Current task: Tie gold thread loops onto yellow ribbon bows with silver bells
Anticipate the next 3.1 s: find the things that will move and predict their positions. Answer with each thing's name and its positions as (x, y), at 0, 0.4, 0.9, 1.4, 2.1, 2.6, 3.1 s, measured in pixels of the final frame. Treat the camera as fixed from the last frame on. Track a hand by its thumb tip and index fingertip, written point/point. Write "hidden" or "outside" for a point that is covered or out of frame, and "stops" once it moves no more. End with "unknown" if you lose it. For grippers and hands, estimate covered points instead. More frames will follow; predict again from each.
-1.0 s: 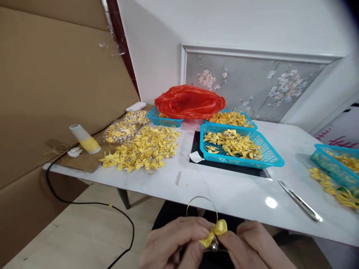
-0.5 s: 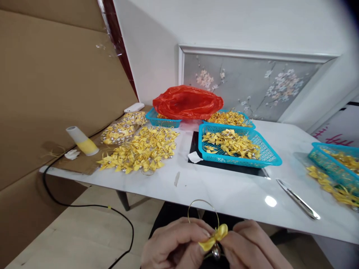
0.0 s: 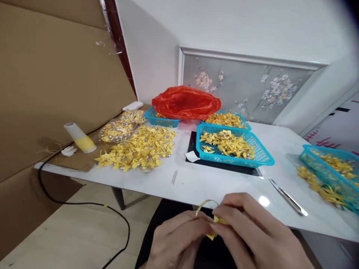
yellow ribbon bow with silver bell and gold loop: (214, 226) (213, 232) (210, 241) (219, 239) (231, 234) (230, 233) (238, 253)
gold thread with needle: hidden (214, 245) (253, 178) (232, 219) (245, 223) (257, 227) (273, 233)
left hand: (201, 232)/(219, 236) (203, 225)/(214, 234) (207, 227)/(208, 232) (216, 230)/(215, 233) (239, 252)/(231, 214) (234, 242)/(223, 224) (241, 259)/(229, 237)

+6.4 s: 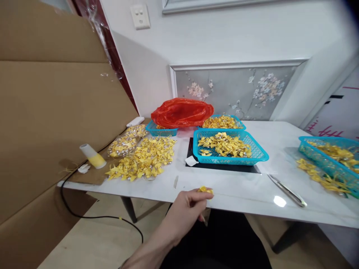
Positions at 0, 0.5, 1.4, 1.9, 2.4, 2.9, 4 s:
yellow ribbon bow with silver bell and gold loop: (205, 191) (219, 177) (209, 196) (208, 201) (208, 202) (209, 196) (206, 202)
gold thread with needle: (264, 202) (263, 218) (215, 217) (214, 217) (212, 219) (211, 216) hidden
left hand: (212, 202)/(217, 195) (232, 177)/(232, 188) (208, 202)/(208, 213) (204, 194)/(206, 207) (204, 193)/(206, 206) (214, 198)/(215, 207) (201, 195)/(202, 205)

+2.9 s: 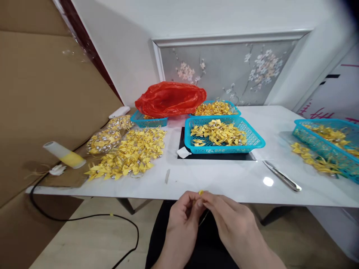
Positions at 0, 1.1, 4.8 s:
yellow ribbon bow with silver bell and gold loop: (201, 194) (197, 202) (217, 233)
gold thread with needle: (204, 217) hidden (248, 212)
left hand: (207, 197)/(208, 205) (192, 195)/(194, 206) (219, 234)/(227, 233)
right hand: (211, 203)/(199, 197) (303, 137)/(306, 140) (331, 142)/(337, 131)

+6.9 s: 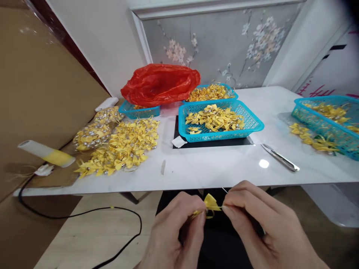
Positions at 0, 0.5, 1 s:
yellow ribbon bow with silver bell and gold loop: (208, 205) (212, 207) (201, 201)
gold thread with needle: (222, 205) (217, 219) (211, 233)
left hand: (199, 215)/(209, 219) (207, 210)/(220, 235) (205, 211)/(211, 225)

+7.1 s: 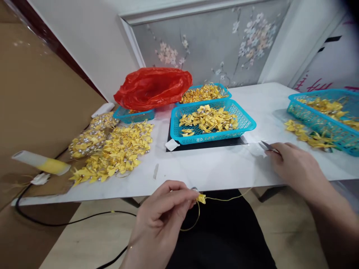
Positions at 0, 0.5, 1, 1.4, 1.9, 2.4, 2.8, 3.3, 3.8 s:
yellow ribbon bow with silver bell and gold loop: (199, 198) (192, 200) (202, 227) (203, 225) (205, 233) (206, 235) (206, 232) (195, 213) (179, 224)
silver thread snips: (273, 149) (234, 214) (225, 215) (217, 215) (207, 217) (206, 222) (204, 220) (268, 145) (279, 160)
gold thread with needle: (233, 198) (204, 211) (197, 204) (207, 200) (211, 199) (211, 200) (211, 200) (207, 199) hidden
left hand: (190, 199)/(206, 200) (186, 202)/(197, 199) (204, 212)/(204, 228) (203, 205)/(203, 217) (203, 209)/(205, 225) (204, 209)/(206, 229) (203, 207)/(205, 226) (195, 193)/(197, 207) (181, 201)/(180, 206)
right hand: (274, 151)/(271, 152) (209, 211)/(214, 225) (200, 189)/(200, 199) (222, 218)/(217, 203) (216, 216)/(221, 228) (213, 221)/(221, 234) (214, 216)/(221, 230) (264, 144)/(261, 146) (197, 196)/(209, 209)

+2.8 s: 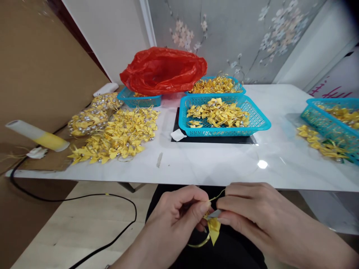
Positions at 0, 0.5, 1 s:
yellow ribbon bow with silver bell and gold loop: (213, 226) (201, 206) (186, 216)
silver thread snips: (217, 214) (278, 146) (303, 160)
left hand: (210, 201)/(211, 220) (202, 186)/(202, 200) (190, 192)/(187, 197)
right hand: (221, 210)/(226, 225) (273, 144)/(268, 146) (207, 188)/(213, 203)

